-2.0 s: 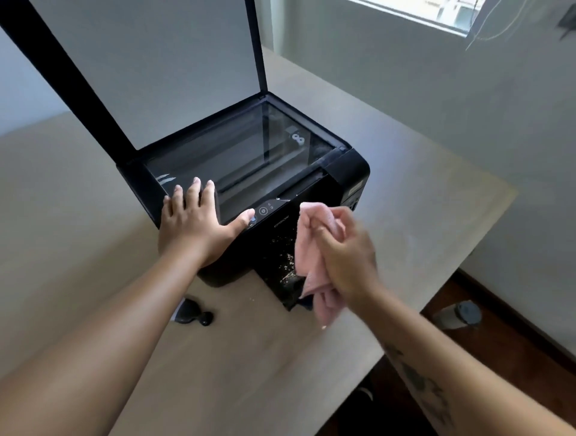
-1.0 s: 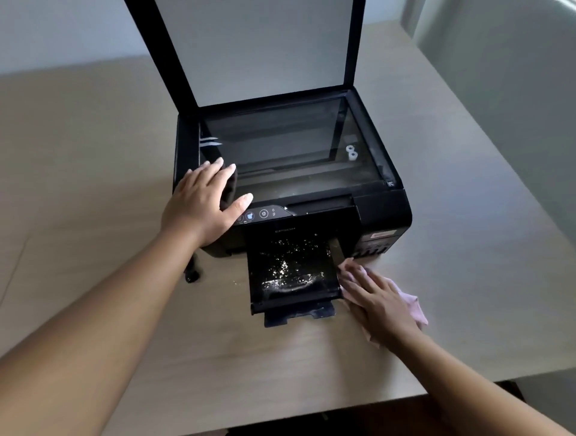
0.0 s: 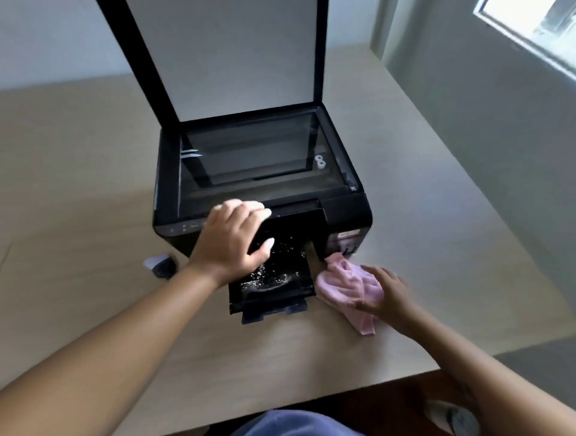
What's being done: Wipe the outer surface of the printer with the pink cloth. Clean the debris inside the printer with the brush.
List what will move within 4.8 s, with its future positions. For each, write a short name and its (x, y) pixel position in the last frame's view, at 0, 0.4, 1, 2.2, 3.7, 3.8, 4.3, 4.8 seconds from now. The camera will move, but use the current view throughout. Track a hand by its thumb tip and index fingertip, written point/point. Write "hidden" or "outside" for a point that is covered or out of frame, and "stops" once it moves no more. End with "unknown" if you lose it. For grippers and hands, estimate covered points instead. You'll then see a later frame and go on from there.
pink cloth: (347, 288) (360, 300) (382, 286) (168, 346) (160, 358) stops
small black brush with white bristles: (163, 267) (163, 267) (163, 267) (159, 268) (267, 267) (260, 278) (261, 293) (265, 317)
left hand: (270, 240)/(264, 213) (342, 284)/(363, 271) (352, 277)/(357, 268) (119, 377)/(113, 353) (217, 187)/(210, 182) stops
right hand: (348, 306)/(360, 269) (390, 304)/(388, 300) (446, 272)/(439, 273) (167, 292)/(161, 281) (276, 281)/(276, 271) (272, 293)/(272, 281) (275, 316)/(274, 299) (279, 338)/(279, 323)

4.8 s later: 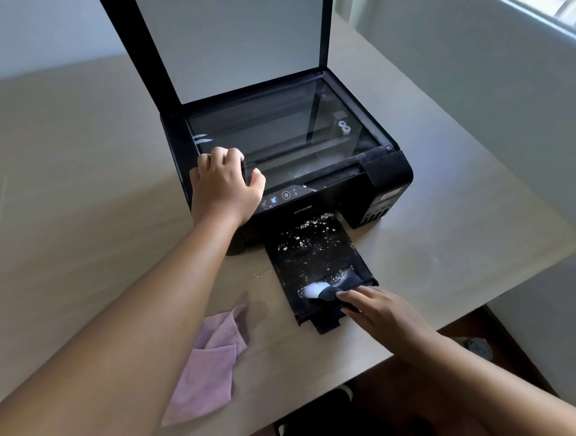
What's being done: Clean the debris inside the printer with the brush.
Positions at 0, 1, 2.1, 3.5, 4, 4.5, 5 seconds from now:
small black brush with white bristles: (327, 293) (300, 235) (280, 255) (337, 216) (352, 222) (353, 235) (281, 250)
right hand: (346, 309)/(342, 295) (302, 240)/(304, 232) (283, 250)/(285, 254) (336, 221)/(342, 210) (351, 228)/(354, 224) (352, 242)/(356, 237) (278, 257)/(279, 247)

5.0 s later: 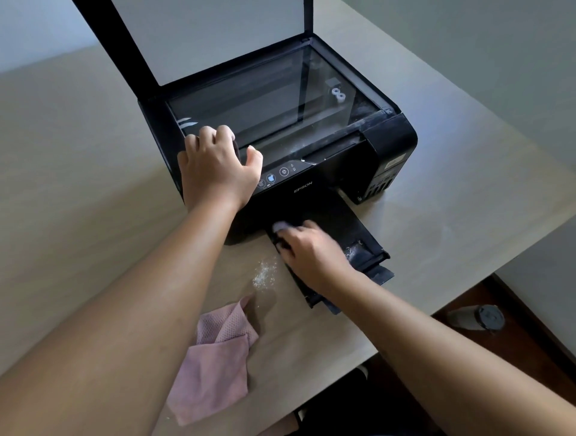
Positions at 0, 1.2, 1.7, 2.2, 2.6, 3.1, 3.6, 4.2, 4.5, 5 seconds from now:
small black brush with white bristles: (284, 234) (335, 250) (360, 250) (348, 257) (320, 279) (317, 272) (340, 258) (328, 293) (321, 306) (360, 249)
right hand: (282, 242)/(281, 231) (338, 250)/(340, 252) (358, 252)/(362, 257) (341, 256)/(356, 268) (326, 266)/(341, 280) (318, 262)/(332, 277) (334, 256)/(346, 272) (332, 279)/(344, 290) (324, 303)/(326, 305) (354, 248)/(359, 257)

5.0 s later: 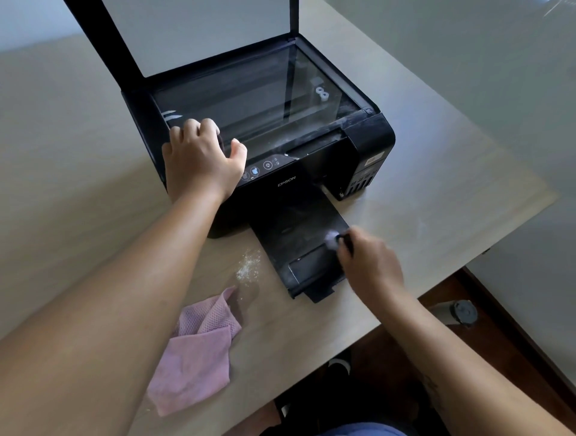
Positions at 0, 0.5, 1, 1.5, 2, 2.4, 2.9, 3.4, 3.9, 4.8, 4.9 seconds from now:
small black brush with white bristles: (340, 240) (290, 267) (320, 209) (306, 266) (336, 245) (342, 249) (312, 260) (325, 193) (303, 209) (258, 231) (268, 238)
right hand: (335, 238)/(340, 247) (291, 258)/(299, 265) (319, 208)/(327, 213) (312, 266)/(309, 265) (334, 246)/(336, 251) (341, 243)/(350, 253) (309, 254)/(320, 261) (326, 198)/(326, 194) (311, 217)/(306, 203) (269, 241)/(261, 226) (282, 242)/(272, 228)

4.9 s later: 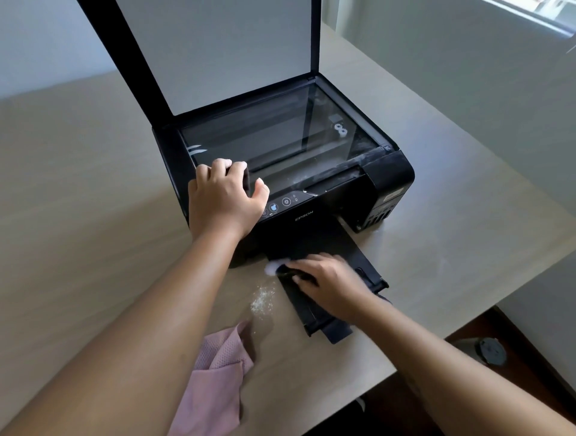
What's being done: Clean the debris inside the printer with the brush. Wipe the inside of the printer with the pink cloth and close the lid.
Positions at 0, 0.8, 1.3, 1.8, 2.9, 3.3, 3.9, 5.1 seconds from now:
pink cloth: (214, 381) (214, 381) (214, 381) (214, 381) (214, 381) (214, 381) (214, 381) (194, 410)
small black brush with white bristles: (284, 271) (301, 285) (303, 269) (377, 264) (377, 297) (369, 279) (331, 264) (200, 299)
left hand: (258, 180)/(243, 170) (258, 178)/(241, 170) (257, 179)/(241, 171) (257, 178)/(241, 169) (258, 179)/(241, 172) (258, 178)/(241, 174) (263, 192)/(251, 171) (147, 378)/(137, 355)
right hand: (298, 276)/(288, 261) (312, 291)/(302, 281) (305, 259)/(305, 264) (372, 258)/(380, 266) (385, 297)/(379, 298) (367, 278)/(371, 286) (341, 262)/(336, 259) (182, 377)/(179, 347)

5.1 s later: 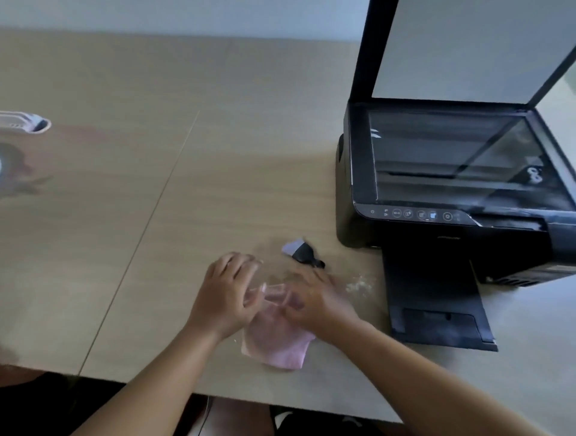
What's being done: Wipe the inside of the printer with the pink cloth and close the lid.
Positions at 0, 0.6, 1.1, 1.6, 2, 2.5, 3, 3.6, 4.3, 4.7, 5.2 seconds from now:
pink cloth: (277, 333) (331, 329) (435, 373) (453, 418) (500, 337) (440, 282) (448, 381) outside (456, 294) (466, 271) (417, 269)
black printer tray flap: (439, 325) (439, 325) (442, 325) (467, 361) (441, 328) (441, 328) (430, 326) stops
left hand: (261, 287)/(258, 267) (343, 196)/(339, 174) (413, 184)/(396, 157) (412, 185)/(393, 163) (411, 186)/(392, 167) stops
right hand: (281, 303)/(283, 280) (341, 330)/(335, 299) (447, 348)/(445, 321) (466, 402)/(464, 371) (528, 327)/(514, 300) (447, 315)/(438, 291) (437, 341)/(437, 317) (512, 416)/(500, 392) (455, 320)/(445, 303) (465, 297)/(458, 271) (393, 278)/(396, 258)

